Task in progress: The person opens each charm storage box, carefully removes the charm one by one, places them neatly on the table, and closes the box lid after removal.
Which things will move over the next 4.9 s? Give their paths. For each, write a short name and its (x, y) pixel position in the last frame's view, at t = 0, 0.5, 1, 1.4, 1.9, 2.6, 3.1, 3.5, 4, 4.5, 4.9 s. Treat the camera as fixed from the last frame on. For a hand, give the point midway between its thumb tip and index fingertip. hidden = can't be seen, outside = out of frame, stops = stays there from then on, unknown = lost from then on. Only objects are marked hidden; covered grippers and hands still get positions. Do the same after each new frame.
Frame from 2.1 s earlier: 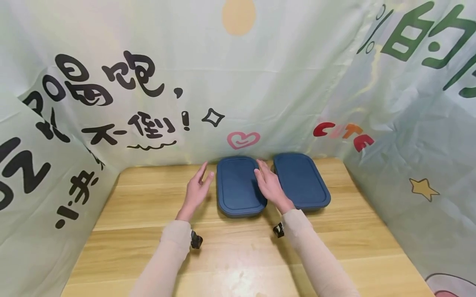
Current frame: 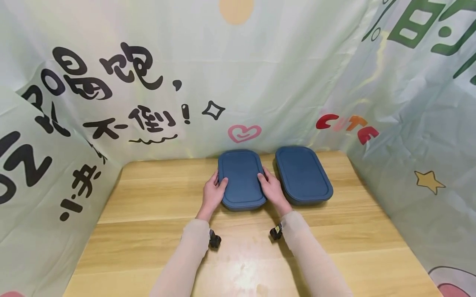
blue box lid: (242, 177) (242, 177) (242, 176) (242, 175) (243, 174) (241, 171) (233, 170) (229, 170) (224, 172) (220, 174) (218, 174)
left hand: (225, 173) (225, 172) (224, 170) (224, 169) (224, 169) (222, 166) (218, 167) (218, 169) (216, 172) (214, 173) (209, 173)
right hand: (266, 170) (265, 169) (266, 168) (266, 168) (267, 166) (264, 161) (256, 157) (248, 156) (239, 156) (233, 157) (231, 158)

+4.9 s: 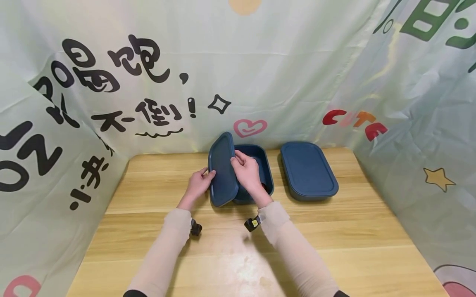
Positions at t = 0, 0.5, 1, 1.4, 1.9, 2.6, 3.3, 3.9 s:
blue box lid: (223, 169) (222, 170) (220, 170) (216, 171) (213, 172) (204, 176) (192, 184) (189, 190)
left hand: (214, 168) (217, 149) (225, 139) (224, 141) (217, 144) (192, 150) (177, 163) (176, 172)
right hand: (236, 153) (234, 154) (229, 155) (223, 155) (214, 157) (211, 166) (206, 187) (203, 204)

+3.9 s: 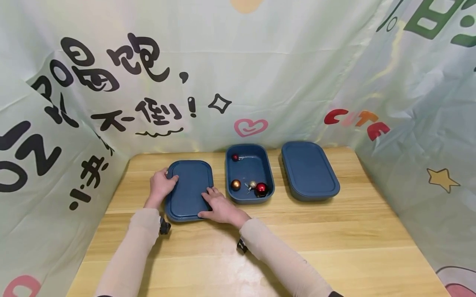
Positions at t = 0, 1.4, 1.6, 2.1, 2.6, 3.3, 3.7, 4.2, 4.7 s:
blue box lid: (190, 190) (176, 187) (168, 186) (159, 184) stops
left hand: (176, 172) (170, 182) (163, 181) (154, 179) unknown
right hand: (203, 204) (186, 203) (178, 200) (169, 197) unknown

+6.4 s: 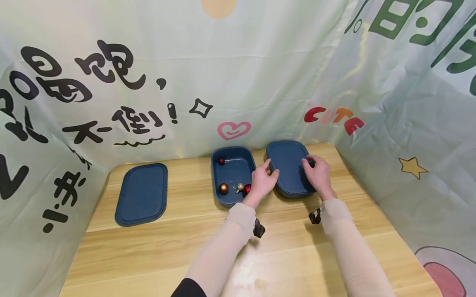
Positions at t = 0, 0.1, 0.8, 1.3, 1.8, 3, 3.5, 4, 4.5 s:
blue box lid: (293, 167) (294, 167) (293, 167) (293, 167) (293, 167) (294, 165) (294, 165) (290, 161) (269, 161)
left hand: (278, 163) (279, 164) (281, 172) (281, 174) (281, 173) (281, 172) (282, 170) (274, 164) (253, 166)
right hand: (310, 158) (313, 158) (317, 164) (317, 164) (317, 164) (318, 163) (320, 163) (315, 161) (296, 159)

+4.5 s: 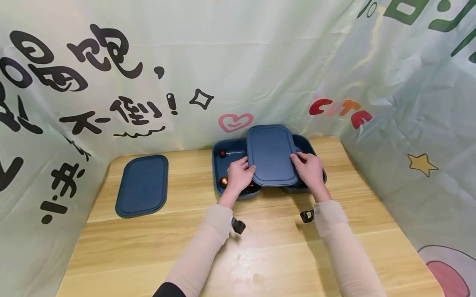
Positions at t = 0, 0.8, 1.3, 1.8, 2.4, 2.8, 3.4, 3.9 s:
blue box lid: (271, 155) (244, 157) (231, 156) (219, 157) (211, 160) (208, 166) (202, 169) (199, 174)
left hand: (255, 160) (225, 166) (215, 169) (208, 173) (205, 174) (203, 148) (205, 143) (191, 150)
right hand: (299, 153) (270, 153) (256, 150) (238, 149) (223, 152) (212, 159) (202, 165) (197, 172)

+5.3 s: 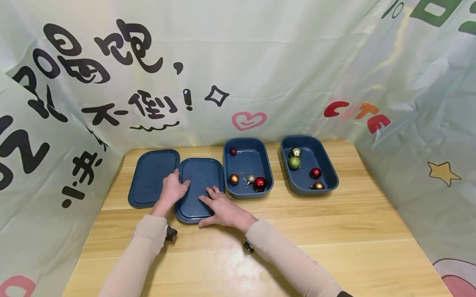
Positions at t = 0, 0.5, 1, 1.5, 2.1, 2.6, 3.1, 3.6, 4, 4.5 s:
blue box lid: (200, 189) (201, 190) (202, 190) (202, 190) (199, 182) (200, 177) stops
left hand: (185, 174) (191, 181) (199, 189) (200, 194) unknown
right hand: (201, 211) (202, 212) (205, 211) (203, 213) (200, 203) (199, 197) (200, 195) (222, 176) (235, 173) (242, 175)

